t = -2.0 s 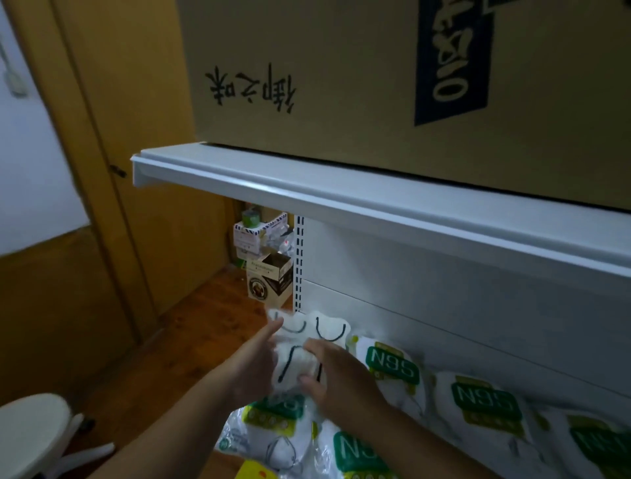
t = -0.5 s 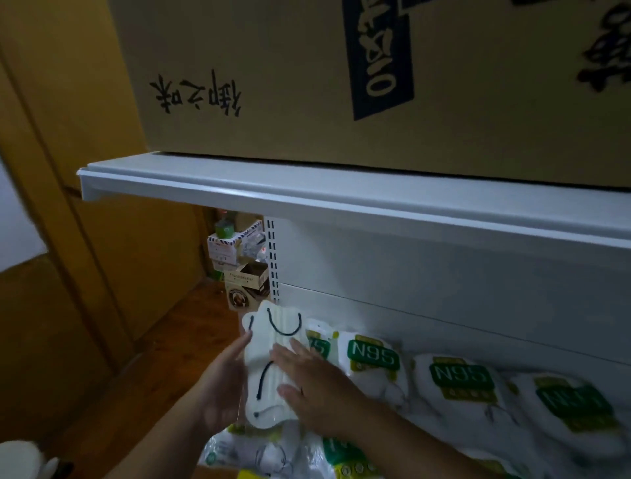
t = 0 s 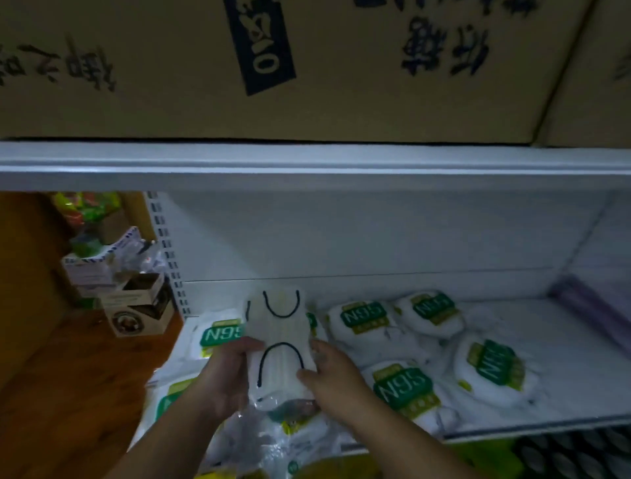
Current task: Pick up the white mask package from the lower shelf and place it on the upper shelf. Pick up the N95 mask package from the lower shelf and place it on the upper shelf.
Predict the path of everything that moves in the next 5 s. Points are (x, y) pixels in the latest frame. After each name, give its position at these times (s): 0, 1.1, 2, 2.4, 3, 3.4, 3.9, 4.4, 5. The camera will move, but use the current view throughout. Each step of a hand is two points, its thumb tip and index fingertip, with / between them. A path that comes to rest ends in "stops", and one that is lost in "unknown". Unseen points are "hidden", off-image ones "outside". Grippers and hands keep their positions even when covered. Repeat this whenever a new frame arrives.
white mask package with black ear loops: (278, 351) outside outside outside outside outside stops
left hand: (267, 349)/(287, 348) outside outside outside outside outside outside outside (523, 398)/(480, 372)
right hand: (298, 365)/(299, 338) outside outside outside outside outside outside outside (540, 359)/(512, 341)

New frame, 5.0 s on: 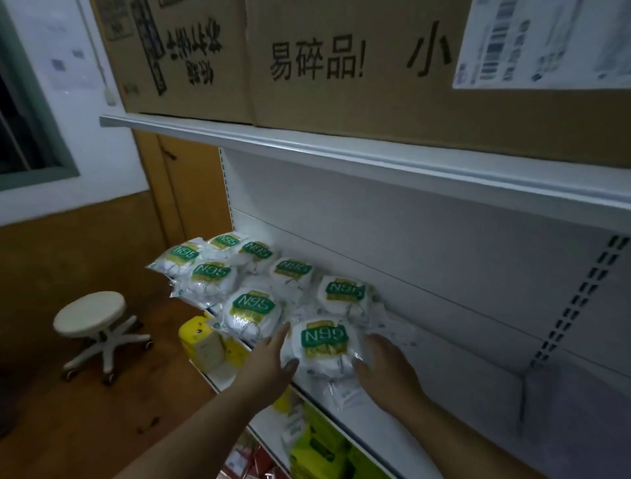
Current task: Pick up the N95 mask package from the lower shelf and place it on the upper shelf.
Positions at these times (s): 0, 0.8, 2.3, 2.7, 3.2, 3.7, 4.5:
N95 mask package with green label: (323, 344) (323, 343) outside hidden outside outside outside
left hand: (299, 355)/(286, 317) (301, 343)/(293, 310) outside unknown
right hand: (352, 355)/(362, 339) (337, 339)/(355, 314) outside unknown

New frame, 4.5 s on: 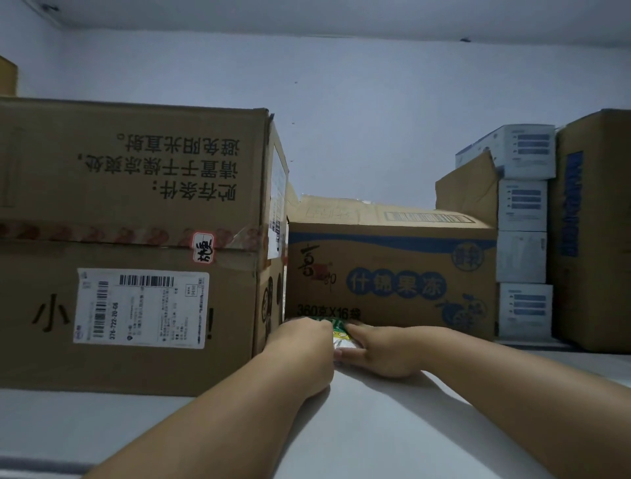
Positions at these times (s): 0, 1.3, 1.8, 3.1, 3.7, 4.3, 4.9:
N95 mask package with green label: (340, 336) (333, 353) stops
left hand: (321, 353)/(323, 330) outside/(125, 444) outside outside outside outside outside

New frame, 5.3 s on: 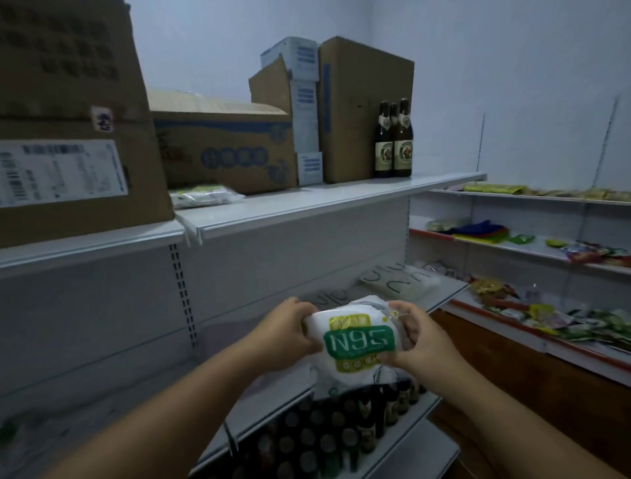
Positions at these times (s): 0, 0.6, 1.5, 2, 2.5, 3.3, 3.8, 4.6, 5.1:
N95 mask package with green label: (358, 346) (360, 189) (261, 181) (261, 185) (255, 188) (236, 187) stops
left hand: (320, 343)/(324, 322) (320, 189)/(323, 165) (250, 182)/(239, 177) (247, 194)/(241, 186) (244, 195)/(238, 186) (200, 165)/(175, 143) outside outside outside
right hand: (374, 358)/(382, 306) (384, 198)/(380, 189) (268, 178)/(268, 174) (265, 175)/(260, 165) (260, 187)/(254, 178) (252, 207)/(220, 173) (130, 426)/(75, 389) outside outside

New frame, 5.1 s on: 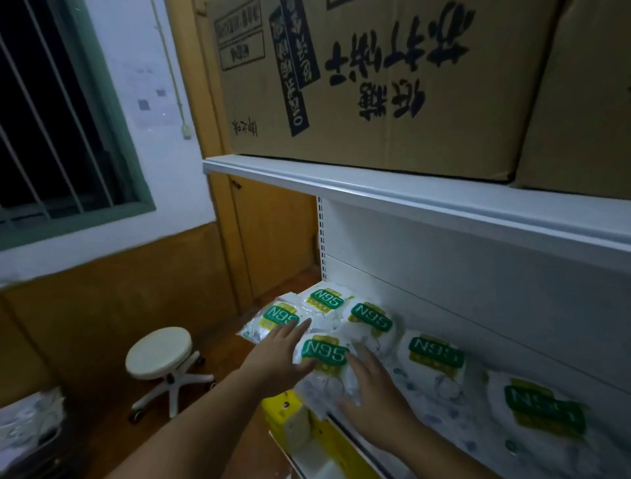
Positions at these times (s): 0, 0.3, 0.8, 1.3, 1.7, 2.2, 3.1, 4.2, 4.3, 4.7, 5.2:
N95 mask package with green label: (324, 357) (316, 349) (311, 353) (306, 325) (384, 364) outside hidden hidden hidden hidden hidden
left hand: (318, 359)/(308, 314) (311, 367)/(317, 317) (304, 379)/(319, 336) (308, 323)/(311, 281) (374, 350)/(395, 298) outside unknown
right hand: (332, 383)/(343, 343) (318, 365)/(340, 326) (319, 378)/(340, 326) (325, 349)/(344, 309) (414, 394)/(475, 338) unknown

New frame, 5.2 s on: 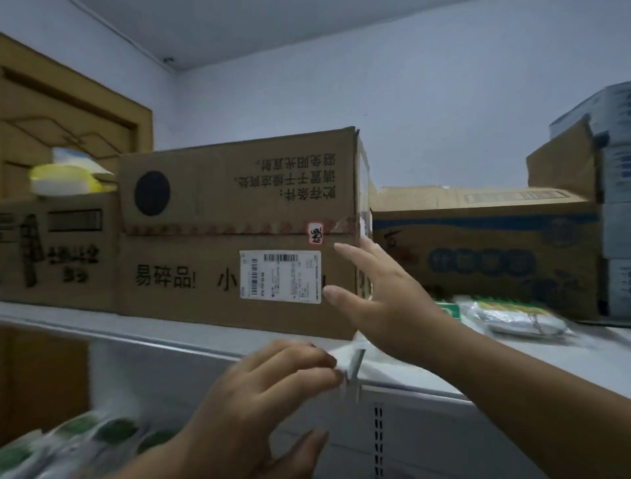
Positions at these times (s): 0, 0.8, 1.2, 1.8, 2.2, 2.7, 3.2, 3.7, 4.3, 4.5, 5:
N95 mask package with green label: outside outside outside outside outside outside outside (30, 476) outside outside outside
left hand: (332, 421)/(344, 372) outside outside outside outside outside outside outside/(18, 463) outside outside outside
right hand: (319, 285)/(329, 235) outside/(65, 459) outside/(16, 462) outside/(29, 429) outside/(26, 445) outside/(4, 438) (10, 437)/(44, 410) (34, 461)/(53, 424) outside outside unknown

